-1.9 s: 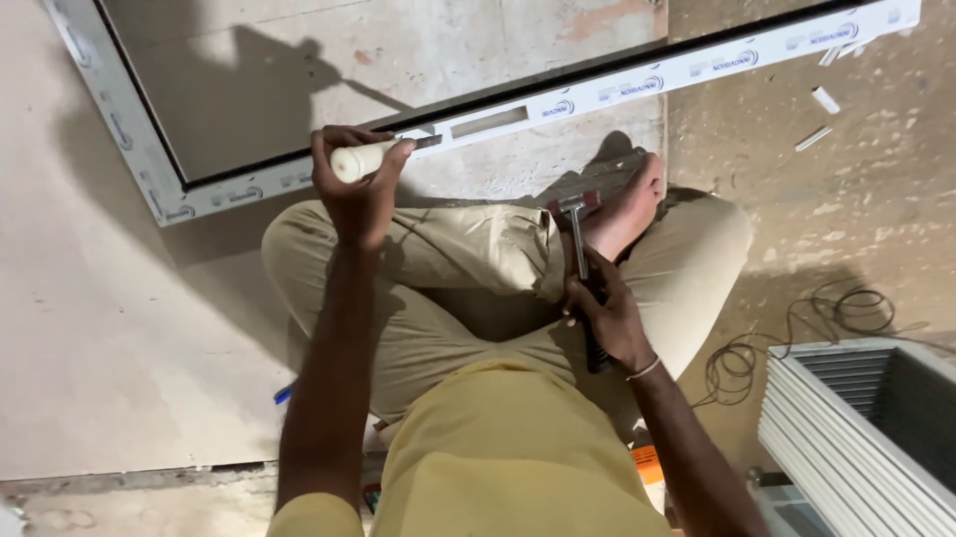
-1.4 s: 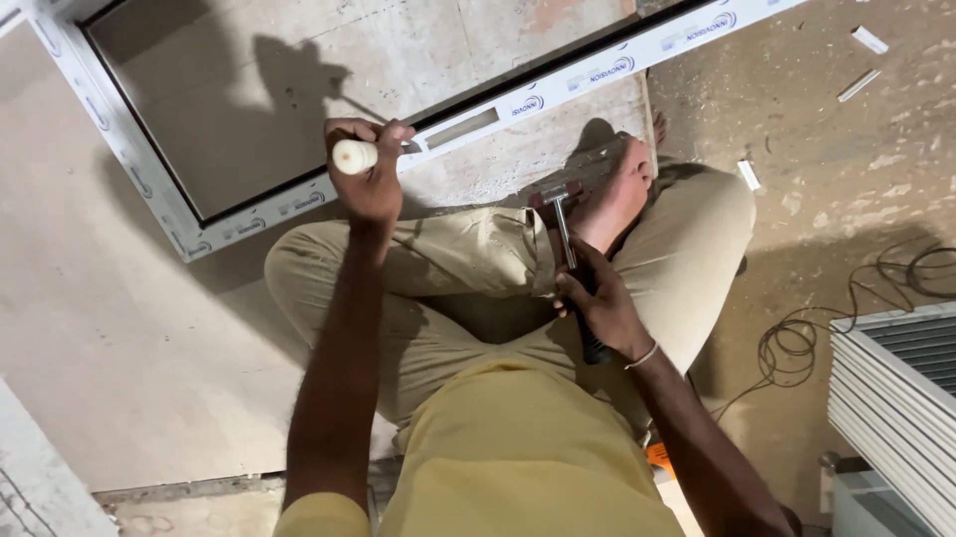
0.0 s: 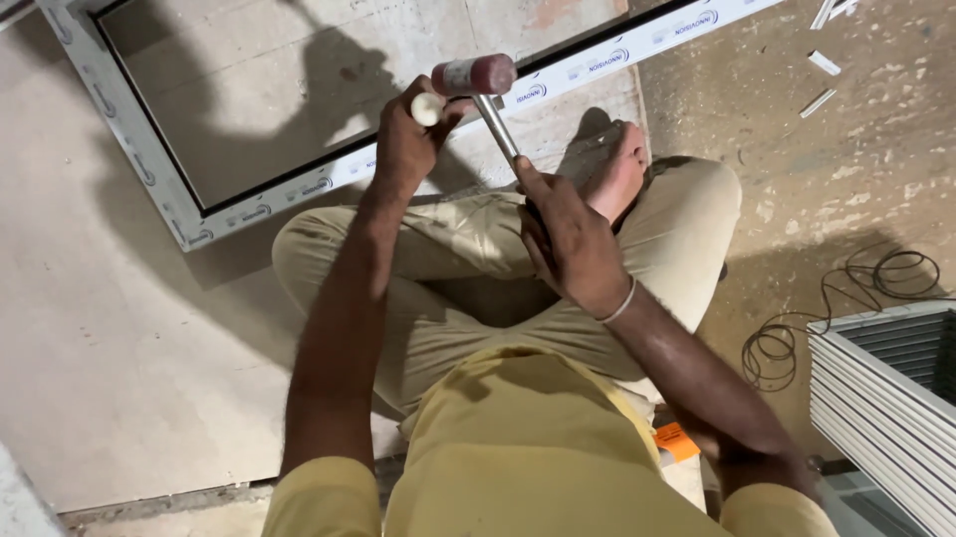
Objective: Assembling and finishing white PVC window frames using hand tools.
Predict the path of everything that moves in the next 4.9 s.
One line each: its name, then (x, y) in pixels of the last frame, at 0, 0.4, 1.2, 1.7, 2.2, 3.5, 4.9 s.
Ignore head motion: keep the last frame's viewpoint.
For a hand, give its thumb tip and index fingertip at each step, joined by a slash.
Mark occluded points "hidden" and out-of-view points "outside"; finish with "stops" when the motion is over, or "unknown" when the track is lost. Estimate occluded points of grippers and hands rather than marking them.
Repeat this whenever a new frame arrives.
white PVC window frame: (373, 82) (373, 82) (373, 82) (373, 82) (373, 82) (438, 32) (406, 188)
white-handled chisel: (430, 109) (431, 106) (169, 242) hidden hidden hidden hidden
red-faced mallet with black grip: (511, 154) (495, 160) (542, 272) (522, 266) (533, 265) (536, 255) (532, 282)
left hand: (464, 111)/(446, 98) (462, 113)/(449, 93) (199, 220)/(176, 237) (282, 288)/(263, 300) (522, 150)/(495, 99) (485, 93)/(472, 101) (396, 285)/(373, 255)
right hand: (522, 223)/(520, 157) (515, 226)/(507, 166) (534, 285)/(540, 242) (531, 291)/(545, 252) (544, 318)/(558, 280) (537, 274)/(555, 257) (541, 283)/(554, 263)

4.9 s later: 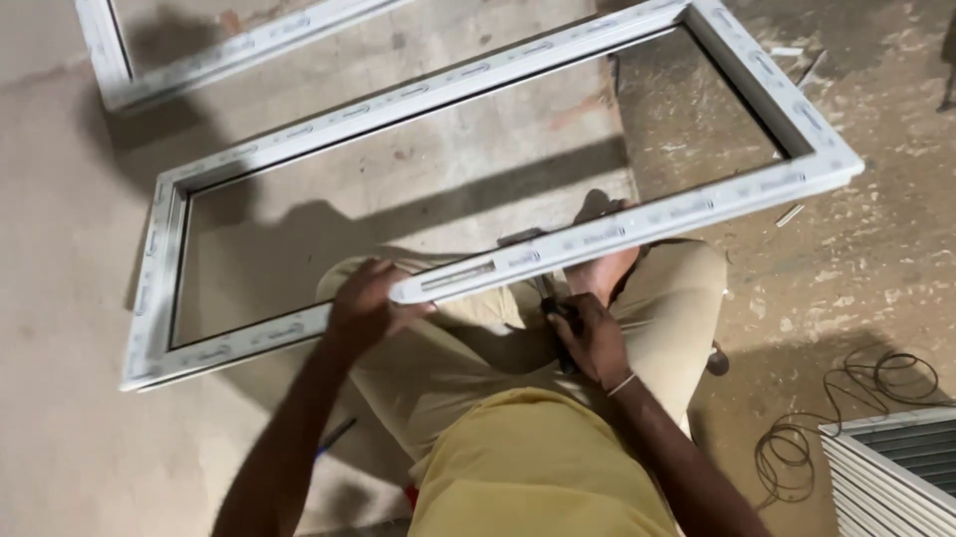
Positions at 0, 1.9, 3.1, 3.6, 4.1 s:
white PVC window frame: (471, 186) (433, 199) (417, 115) (436, 48) (430, 79)
red-faced mallet with black grip: (548, 303) (531, 291) stops
left hand: (427, 310)/(410, 285) (241, 361)/(237, 359) (407, 181)/(384, 183) (466, 309)/(460, 280) (398, 343)/(386, 337)
right hand: (553, 320)/(564, 304) (789, 167)/(834, 159) (688, 285)/(682, 294) (548, 306)/(544, 300) (587, 192)/(614, 145)

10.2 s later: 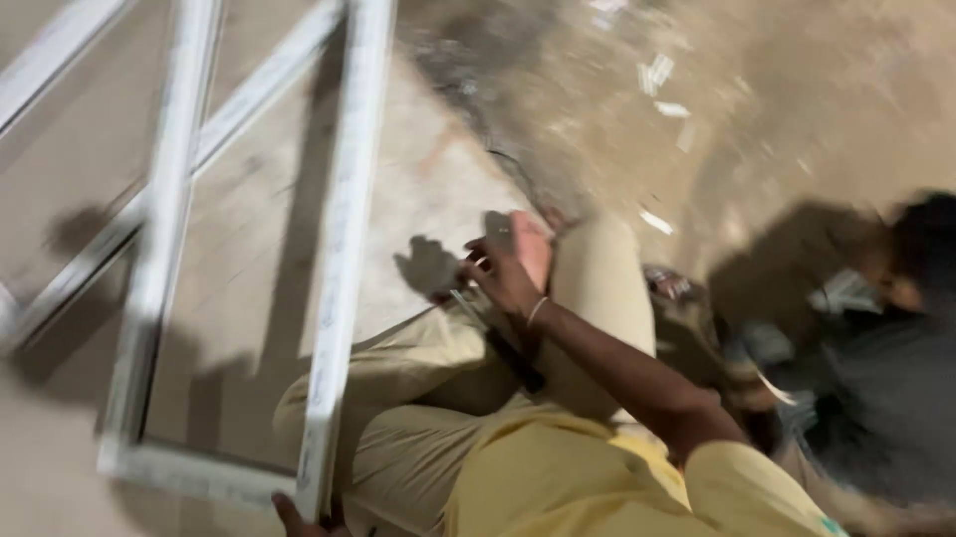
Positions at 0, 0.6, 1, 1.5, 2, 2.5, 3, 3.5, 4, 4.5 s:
white PVC window frame: hidden (183, 244) (93, 249) outside outside (58, 84) (24, 69) outside outside (59, 90)
right hand: (460, 266)/(467, 248) (347, 215)/(379, 186) (311, 214)/(321, 226) (349, 287)/(347, 281) (429, 217)/(434, 215) (293, 90)/(302, 106) (252, 94)/(263, 90) (229, 124)/(201, 97) (195, 125)/(159, 96) (228, 98)/(180, 89)

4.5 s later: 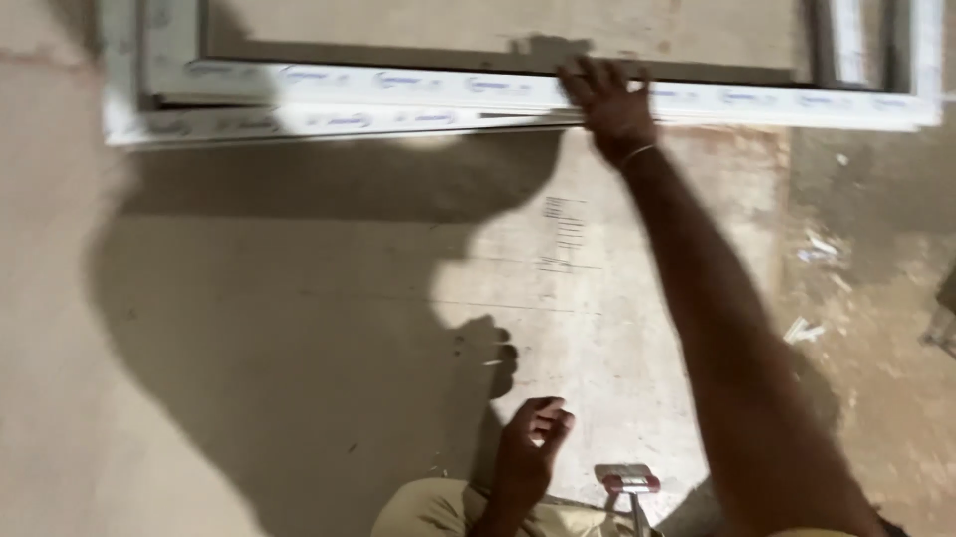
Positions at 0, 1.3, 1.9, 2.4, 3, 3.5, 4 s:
white PVC window frame: (538, 37) hidden hidden hidden hidden (675, 274) (675, 274)
left hand: (568, 418)/(560, 404) (609, 517)/(594, 484) outside/(577, 534) (571, 526)/(560, 501) outside/(565, 527) outside outside
right hand: (584, 121)/(559, 74) outside outside outside outside outside outside

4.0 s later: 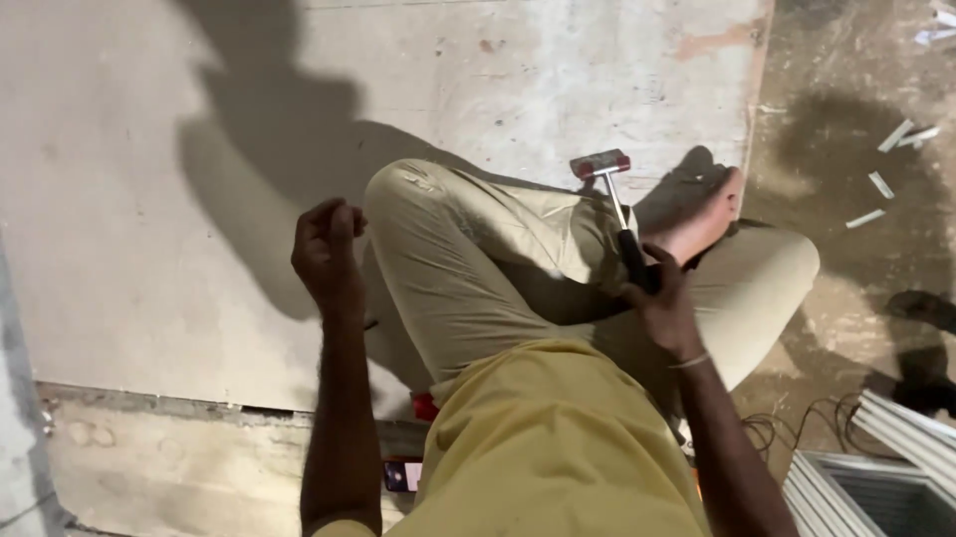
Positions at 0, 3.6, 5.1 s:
red-faced mallet with black grip: (624, 231) (326, 391) (326, 391)
right hand: (620, 286)/(646, 243) (667, 224)/(674, 217) (669, 214)/(673, 211)

